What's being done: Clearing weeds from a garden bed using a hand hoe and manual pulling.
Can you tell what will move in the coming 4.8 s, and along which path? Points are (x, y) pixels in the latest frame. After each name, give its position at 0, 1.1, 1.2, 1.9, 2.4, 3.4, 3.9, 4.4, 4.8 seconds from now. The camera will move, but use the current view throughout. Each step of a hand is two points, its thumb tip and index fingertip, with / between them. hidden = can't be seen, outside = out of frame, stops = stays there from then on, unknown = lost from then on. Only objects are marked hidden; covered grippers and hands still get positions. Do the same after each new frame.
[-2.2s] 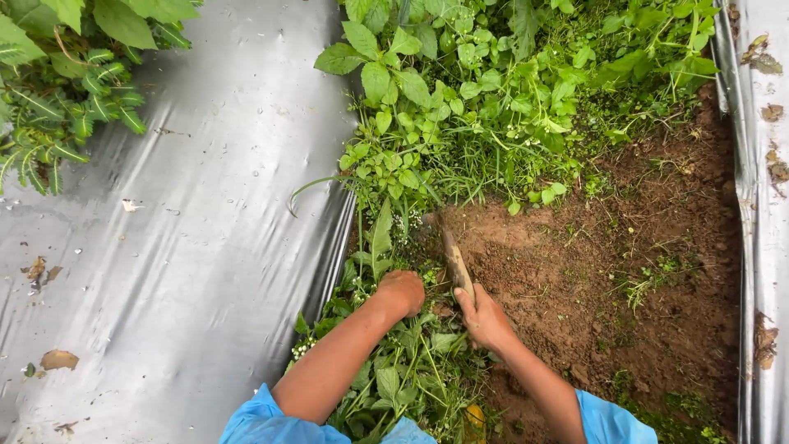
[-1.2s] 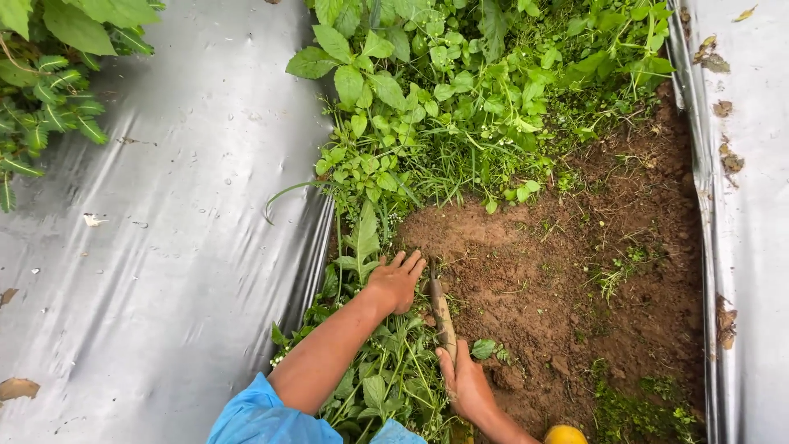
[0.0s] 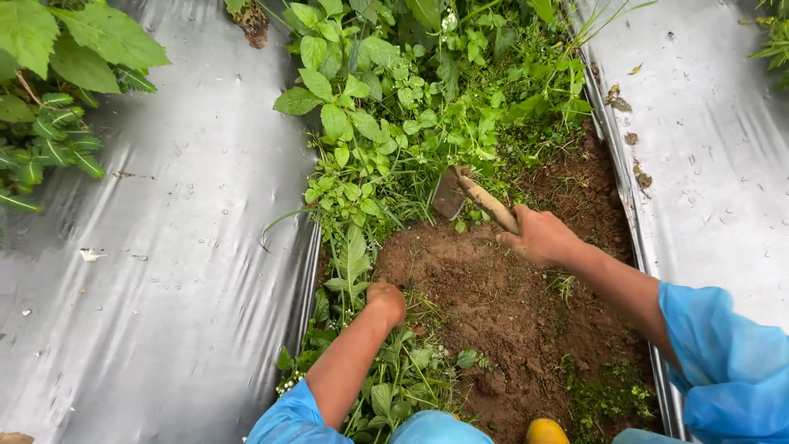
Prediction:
wooden-handled hand hoe: (478, 197) (547, 180) (544, 183) (524, 199) (510, 242) (539, 213) (536, 239) (534, 225) (528, 205)
small clump of weed sprigs: (478, 212) (478, 212) (478, 212) (478, 212) (489, 226) (499, 211) (504, 222) (470, 255) (463, 266)
left hand: (399, 310)/(393, 298) (476, 243)/(479, 232) (474, 243)/(473, 239) (468, 240)/(474, 218) (461, 243)/(469, 228) (457, 259)/(462, 235) (467, 250)/(477, 225) (435, 267)/(461, 251) (441, 273)/(449, 255)
right hand: (506, 240)/(513, 232) (532, 216)/(537, 224) (529, 218)/(534, 227) (520, 234)/(522, 237) (510, 285)/(512, 280) (531, 246)/(535, 251) (523, 275)/(528, 270) (520, 267)/(522, 266) (514, 239)/(518, 243)

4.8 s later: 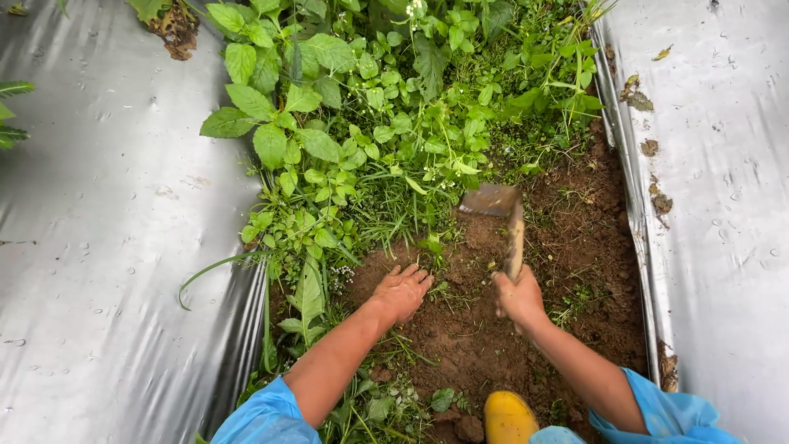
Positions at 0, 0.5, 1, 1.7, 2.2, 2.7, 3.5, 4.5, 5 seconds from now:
wooden-handled hand hoe: (514, 232) (490, 244) (482, 283) (464, 304) (495, 254) (503, 239) (485, 313) (523, 293) (501, 332)
small clump of weed sprigs: (444, 294) (444, 294) (441, 301) (443, 315) (435, 324) (435, 317) (445, 321) (452, 322) (456, 328)
left hand: (419, 302)/(430, 279) (421, 300)/(433, 274) (419, 300)/(443, 278) (431, 315)/(442, 285) (419, 317)/(427, 300) (411, 304)/(417, 290) (411, 305)/(440, 292) (453, 327)/(462, 291) (435, 310)/(473, 293)
right hand: (496, 274)/(503, 276) (486, 285)/(489, 284) (483, 337)/(487, 321) (462, 357)/(473, 336) (486, 296)/(493, 297) (486, 286)/(491, 283) (485, 371)/(493, 354) (515, 350)/(524, 337) (497, 388)/(503, 371)

